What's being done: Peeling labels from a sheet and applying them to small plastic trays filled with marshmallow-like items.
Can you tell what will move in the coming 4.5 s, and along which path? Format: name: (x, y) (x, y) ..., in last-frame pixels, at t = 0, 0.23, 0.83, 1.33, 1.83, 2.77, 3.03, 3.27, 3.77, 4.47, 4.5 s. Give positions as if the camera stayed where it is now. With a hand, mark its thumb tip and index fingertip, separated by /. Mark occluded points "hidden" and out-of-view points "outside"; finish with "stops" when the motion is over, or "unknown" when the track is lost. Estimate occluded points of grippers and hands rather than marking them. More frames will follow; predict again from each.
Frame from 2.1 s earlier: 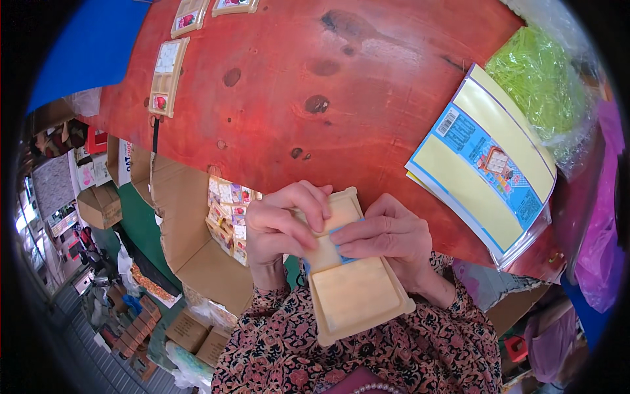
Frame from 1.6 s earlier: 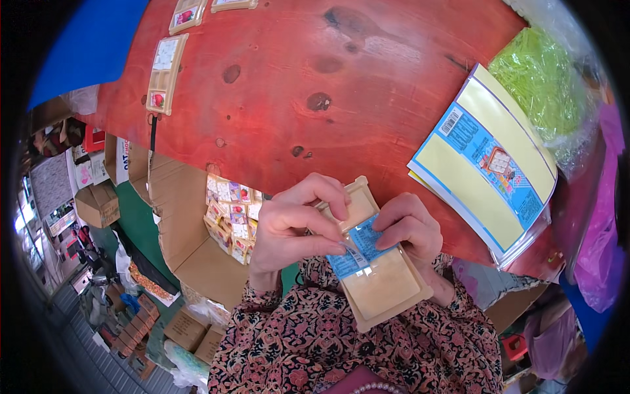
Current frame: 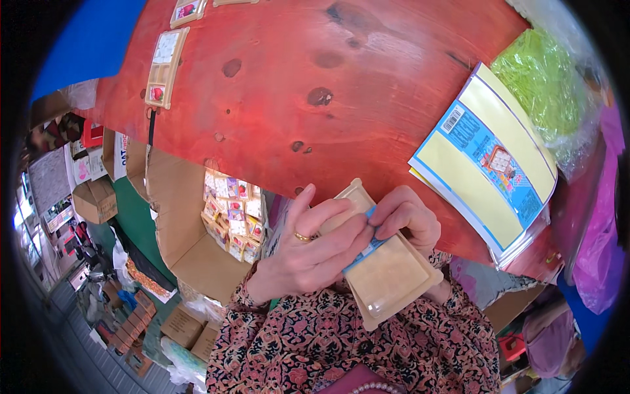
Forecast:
beige plastic candy tray: (380, 255) (395, 253) (352, 271) (246, 236) hidden hidden hidden hidden hidden hidden hidden
blue label strip: (364, 248) (381, 243) (337, 256) (248, 240) hidden hidden hidden hidden hidden hidden hidden
blue label strip: (495, 161) (495, 161) (495, 161) (495, 161) (495, 161) (470, 173) (460, 169) (473, 175) (477, 159) (484, 153) (483, 153)
stack of label sheets: (489, 161) (489, 161) (489, 161) (489, 161) (489, 161) (483, 157) (463, 154) (479, 154) (476, 138) stops
left hand: (355, 276)/(364, 236) (359, 254)/(374, 229) (326, 270)/(327, 252) (240, 242)/(238, 237) (215, 168)/(217, 151) (425, 141)/(421, 107) (401, 158)/(402, 144) (409, 168)/(411, 128) (400, 180)/(376, 91) (421, 182)/(413, 128) (419, 180)/(413, 132)
right hand: (360, 245)/(378, 237) (372, 239)/(390, 232) (333, 263)/(336, 247) (337, 236)/(317, 226) (453, 215)/(461, 196) (527, 198)/(557, 178) (516, 186)/(551, 173) (433, 187)/(454, 159) (418, 176)/(436, 146) (438, 172)/(449, 154) (439, 170)/(448, 152)

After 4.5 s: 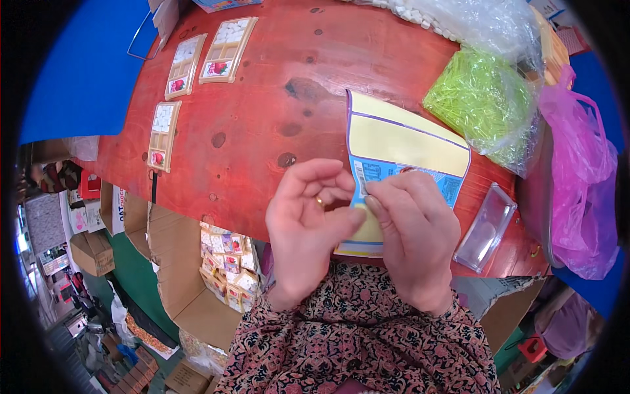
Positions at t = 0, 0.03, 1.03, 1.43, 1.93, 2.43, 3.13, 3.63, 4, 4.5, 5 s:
beige plastic candy tray: (163, 136) (163, 136) (163, 136) (163, 136) (163, 136) (163, 136) (163, 136) (164, 134) (197, 146) (280, 175) (280, 176)
blue label strip: (406, 179) (405, 179) (406, 191) (407, 192) (407, 195) (415, 184) (537, 216) (517, 211) (505, 217) (451, 232) (287, 241)
stack of label sheets: (406, 171) (404, 171) (409, 179) (410, 182) (410, 185) (397, 177) (412, 165) (398, 166) stops
left hand: (358, 213)/(343, 176) (356, 212)/(344, 178) (363, 212)/(364, 200) (364, 212)/(363, 201) (362, 207)/(362, 197) (336, 202)/(334, 190) (345, 180)/(342, 165) (168, 139)/(150, 129) (211, 152)/(187, 135) (302, 213)/(255, 178) (325, 255)/(323, 231)
right hand: (370, 203)/(372, 188) (371, 201)/(372, 187) (380, 202)/(382, 193) (375, 204)/(378, 194) (377, 200)/(379, 193) (440, 169)/(435, 176) (582, 244)/(586, 216) (566, 230)/(566, 200) (553, 224)/(552, 191) (519, 203)/(508, 206) (284, 279)/(277, 262)

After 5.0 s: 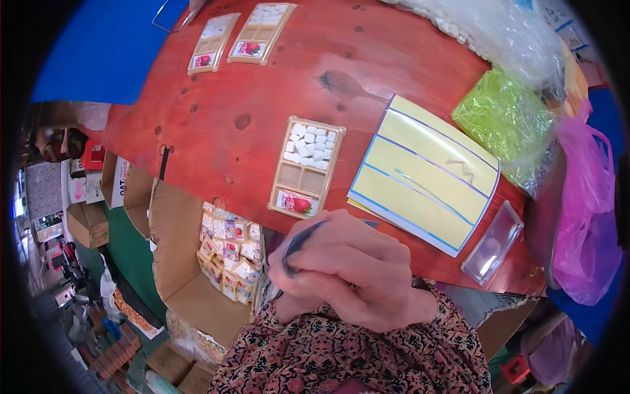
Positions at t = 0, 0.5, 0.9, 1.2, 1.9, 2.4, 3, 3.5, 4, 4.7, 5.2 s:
beige plastic candy tray: (306, 167) (306, 167) (306, 167) (306, 167) (306, 167) (306, 167) (306, 169) (297, 190) (280, 225) (263, 261) (312, 288)
blue label strip: (307, 234) (262, 211) (266, 212) (273, 209) (292, 201) (298, 185) (303, 181) (295, 203) (282, 238) (293, 257) (304, 275)
stack of label sheets: (426, 173) (426, 173) (425, 161) (436, 76) (424, 78) stops
left hand: (341, 252)/(339, 228) (253, 209)/(252, 190) (257, 208)/(258, 191) (264, 206)/(264, 191) (276, 195)/(279, 183) (271, 178)/(269, 174) (277, 170)/(277, 170) (275, 198)/(271, 196) (267, 246)/(260, 229) (248, 271)/(250, 245) (282, 285)/(295, 271)
right hand: (308, 274)/(305, 256) (483, 209)/(512, 188) (470, 180)/(490, 158) (506, 116)/(527, 104) (333, 217)/(336, 202) (324, 192)/(337, 189) (327, 182)/(341, 183) (320, 196)/(337, 196) (299, 233)/(315, 220) (307, 264)/(307, 245) (327, 280)/(319, 272)

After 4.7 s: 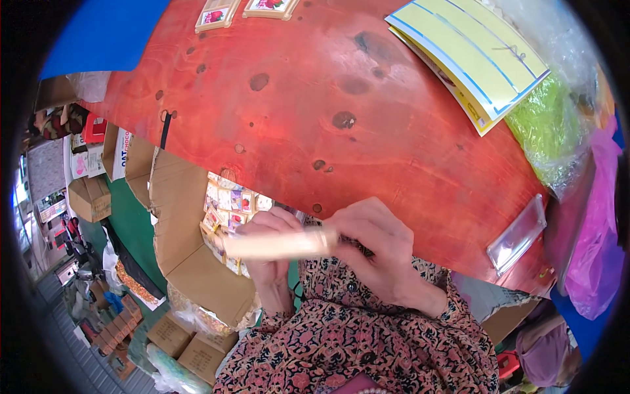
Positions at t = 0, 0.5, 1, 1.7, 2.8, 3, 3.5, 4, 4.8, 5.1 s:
beige plastic candy tray: (281, 243) (337, 277) (359, 264) (366, 265) (370, 252) (380, 253) (392, 267) (315, 249) (226, 251) hidden
blue label strip: (313, 238) (326, 261) (341, 262) (352, 256) (362, 245) (366, 239) (372, 260) (288, 264) hidden hidden
left hand: (261, 253)/(264, 222) (302, 272)/(317, 256) (332, 270)/(337, 249) (348, 240)/(353, 217) (346, 251)/(339, 236) (354, 309)/(363, 256) (353, 265)/(364, 236) (307, 271)/(305, 253) (236, 247)/(237, 241) (235, 237)/(237, 236)
right hand: (330, 246)/(333, 227) (349, 265)/(343, 257) (353, 270)/(350, 259) (358, 263)/(367, 259) (366, 252)/(372, 250) (371, 247)/(382, 245) (363, 261)/(385, 247) (342, 262)/(329, 229) (347, 240)/(333, 218) (342, 245)/(327, 224)

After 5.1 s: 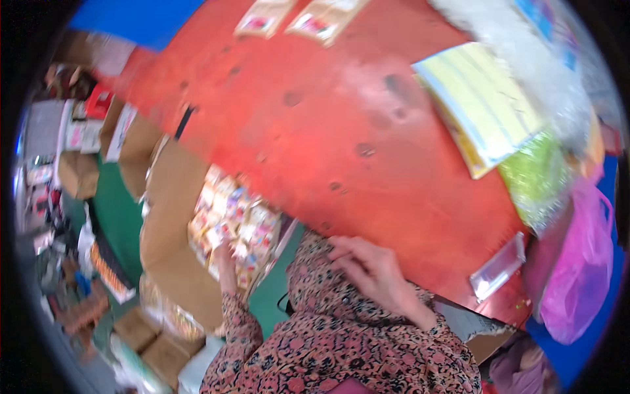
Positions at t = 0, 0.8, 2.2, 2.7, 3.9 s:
stack of label sheets: (479, 105) (481, 86) (392, 121) (398, 141) (431, 166)
pink label strip: hidden hidden (377, 133) (369, 172) (387, 189)
left hand: (222, 244)/(223, 243) (182, 205)/(182, 197) (333, 127)/(356, 102) (359, 162)/(360, 137) (352, 164)/(371, 157)
right hand: (341, 263)/(330, 243) (526, 136)/(530, 110) (418, 197)/(422, 180) (433, 203)/(454, 175) (389, 209)/(403, 188)

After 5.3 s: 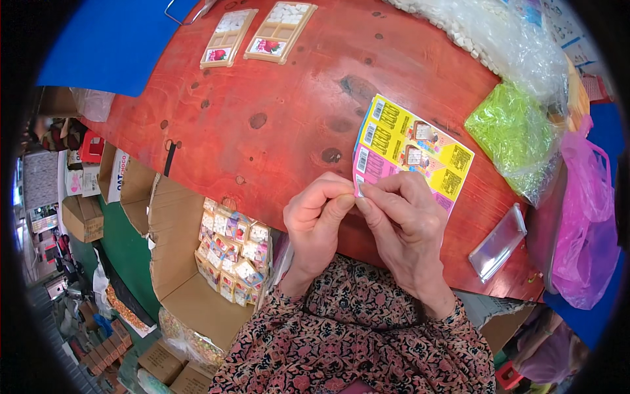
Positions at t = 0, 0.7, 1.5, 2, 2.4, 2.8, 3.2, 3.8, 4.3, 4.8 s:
stack of label sheets: (411, 163) (419, 167) (418, 170) (411, 172) (402, 115) (400, 74) stops
beige plastic candy tray: (280, 32) (280, 32) (280, 32) (280, 32) (280, 32) (280, 32) (282, 36) (326, 180) (356, 172) (356, 172)
pink label strip: (366, 190) (371, 188) (369, 192) (392, 200) (522, 195) (536, 218) (497, 225) (488, 220) (379, 237) (335, 230)
left hand: (351, 195)/(357, 195) (361, 198)/(362, 199) (359, 196)/(360, 197) (337, 185)/(347, 185) (300, 142)/(311, 144) (298, 80)/(306, 75) (285, 46)/(276, 33) (339, 210)/(314, 176) (389, 261)/(380, 226) (313, 217)/(318, 205)
right hand: (364, 202)/(366, 185) (374, 205)/(376, 195) (375, 204)/(377, 197) (401, 187)/(401, 190) (569, 231)/(570, 206) (560, 241)/(562, 213) (542, 231)/(541, 207) (537, 227)/(529, 209) (388, 261)/(394, 255) (374, 251)/(385, 214)

